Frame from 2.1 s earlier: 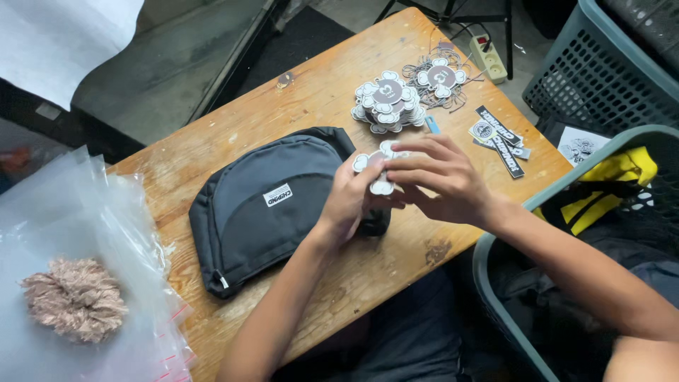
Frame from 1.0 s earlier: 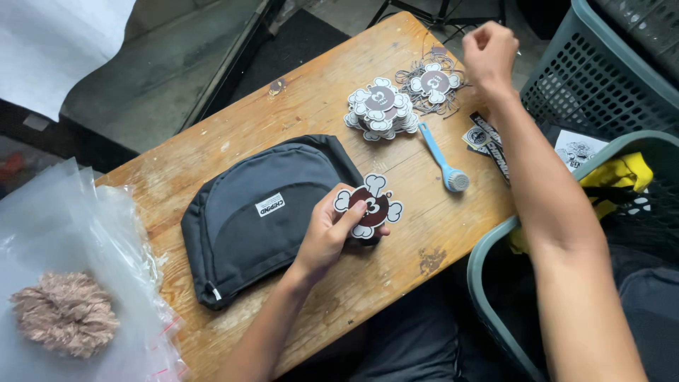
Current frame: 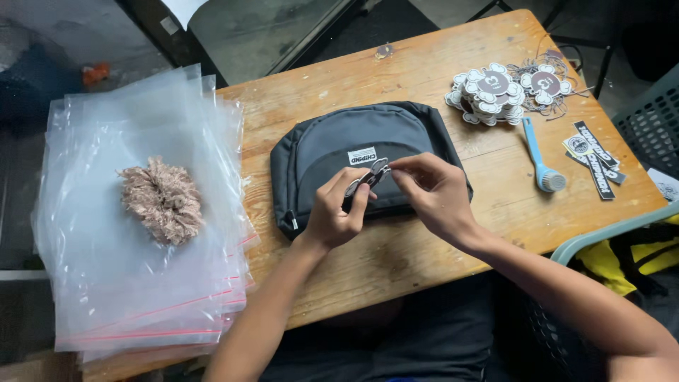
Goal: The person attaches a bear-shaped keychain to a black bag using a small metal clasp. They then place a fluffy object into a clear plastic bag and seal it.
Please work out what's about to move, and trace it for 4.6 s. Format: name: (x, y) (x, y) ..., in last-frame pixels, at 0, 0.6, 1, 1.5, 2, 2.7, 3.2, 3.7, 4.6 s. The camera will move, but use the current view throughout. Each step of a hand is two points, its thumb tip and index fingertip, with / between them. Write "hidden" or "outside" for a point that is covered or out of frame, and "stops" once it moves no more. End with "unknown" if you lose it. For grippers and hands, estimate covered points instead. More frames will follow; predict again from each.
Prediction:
brown and white bear-shaped tag: (367, 178) (365, 186) (368, 190) (373, 186) (373, 185) (370, 197) (370, 194) (372, 192) (380, 181)
thin tag fastener string: (386, 168) (389, 170) (390, 172) (392, 174) (408, 198) (396, 199) (396, 184) (401, 176) (406, 170)
left hand: (363, 183)/(375, 177) (363, 191)/(374, 182) (368, 193)/(378, 186) (374, 189)/(386, 187) (371, 189)/(381, 192) (370, 196)/(380, 200) (371, 196)/(383, 196) (371, 196)/(381, 193) (368, 196)/(387, 176)
right hand: (394, 174)/(389, 166) (392, 178)/(395, 179) (394, 180)/(394, 180) (382, 185)/(379, 175) (393, 180)/(388, 174) (394, 186)/(388, 185) (405, 165)/(403, 164) (422, 156)/(420, 152) (412, 156)/(407, 148)

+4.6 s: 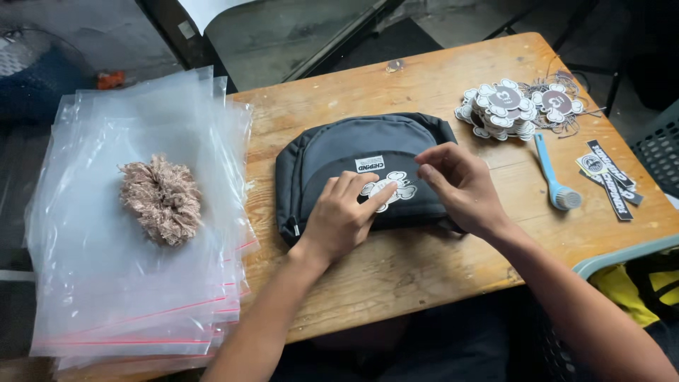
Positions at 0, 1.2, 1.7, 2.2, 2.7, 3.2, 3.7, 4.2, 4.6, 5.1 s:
brown and white bear-shaped tag: (386, 191) (405, 195) (406, 193) (338, 202) (324, 200) (338, 192) (329, 201) stops
left hand: (373, 207)/(394, 186) (383, 230)/(395, 212) (339, 216)/(342, 198) (300, 232)/(300, 223) (310, 218)/(305, 220) (304, 207)/(298, 214) (302, 214)/(296, 219) (312, 221)/(302, 220) (318, 239)/(304, 227) (314, 243)/(311, 243)
right hand: (421, 167)/(416, 158) (415, 204)/(419, 203) (418, 185)/(413, 185) (351, 162)/(349, 162) (320, 225)/(324, 225) (348, 180)/(346, 178) (316, 235)/(319, 228) (320, 234)/(317, 229) (322, 225)/(321, 221) (321, 231)/(321, 227)

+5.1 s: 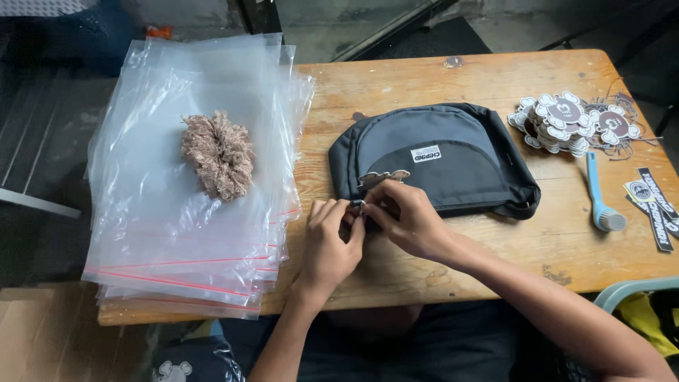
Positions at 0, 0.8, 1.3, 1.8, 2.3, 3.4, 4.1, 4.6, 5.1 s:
brown and white bear-shaped tag: (383, 179) (381, 171) (398, 167) (395, 179) (389, 179) stops
right hand: (368, 209)/(369, 206) (383, 176)/(377, 181) (395, 177)/(390, 177) (372, 198)/(372, 200) (375, 205)/(373, 205) (367, 212)/(366, 210) (367, 217)/(368, 212) (369, 217)/(370, 215) (370, 218)/(369, 205)

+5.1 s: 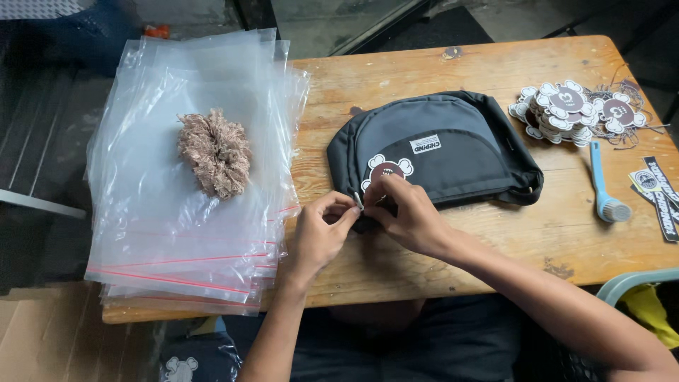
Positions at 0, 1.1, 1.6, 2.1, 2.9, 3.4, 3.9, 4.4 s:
brown and white bear-shaped tag: (386, 175) (380, 178) (367, 184) (372, 180) stops
thin tag fastener string: hidden hidden (363, 206) hidden hidden hidden (406, 186) (392, 192)
left hand: (360, 206)/(361, 203) (357, 209)/(358, 206) (350, 195)/(352, 187) (373, 192)/(390, 184) (381, 194)/(384, 191) (393, 203)/(390, 197) stops
right hand: (368, 214)/(367, 201) (371, 206)/(371, 210) (379, 203)/(378, 200) (383, 202)/(382, 199) (397, 196)/(394, 190) (396, 195)/(393, 189) (394, 190)/(400, 175) (392, 195)/(398, 183)

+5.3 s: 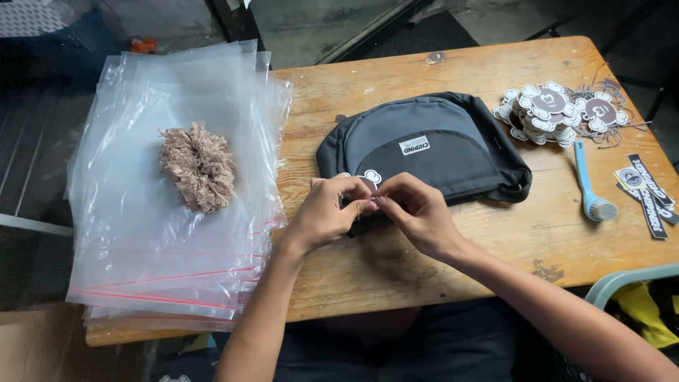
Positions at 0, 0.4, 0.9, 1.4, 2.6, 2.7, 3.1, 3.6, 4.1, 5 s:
thin tag fastener string: (378, 198) (376, 199) hidden hidden hidden hidden (372, 217) (371, 223) stops
left hand: (379, 203)/(372, 205) (377, 203)/(368, 207) (379, 212)/(372, 215) (371, 211)/(371, 198) (368, 208)/(362, 217) (371, 208)/(369, 218) (369, 219)/(374, 222) (367, 225)/(372, 230) (372, 228)/(377, 227) (368, 234)/(371, 235)
right hand: (375, 199)/(371, 194) (376, 204)/(372, 199) (376, 206)/(371, 208) (375, 215)/(386, 217) (385, 205)/(387, 211) (381, 209)/(385, 216) (374, 221)/(379, 230) (375, 218)/(377, 232) (377, 223)/(381, 237) (377, 219)/(386, 238)

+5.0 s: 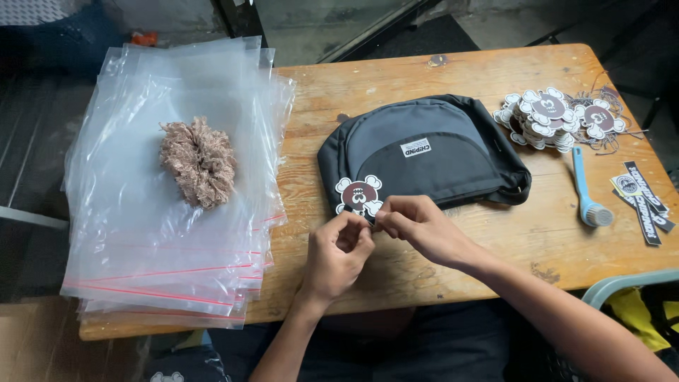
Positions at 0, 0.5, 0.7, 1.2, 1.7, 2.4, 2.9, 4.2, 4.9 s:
left hand: (367, 232)/(370, 233) (367, 229)/(370, 231) (369, 227)/(371, 229) (366, 222)/(367, 223) (367, 224)/(371, 227) (366, 219)/(369, 223) (354, 211)/(358, 215) (353, 214)/(354, 213) (347, 211)/(350, 214)
right hand: (377, 217)/(386, 236) (374, 229)/(377, 230) (374, 223)/(374, 229) (378, 221)/(377, 220) (377, 219)/(373, 217) (379, 216)/(375, 217) (373, 203)/(368, 201) (369, 203)/(374, 207) (366, 211)/(367, 208)

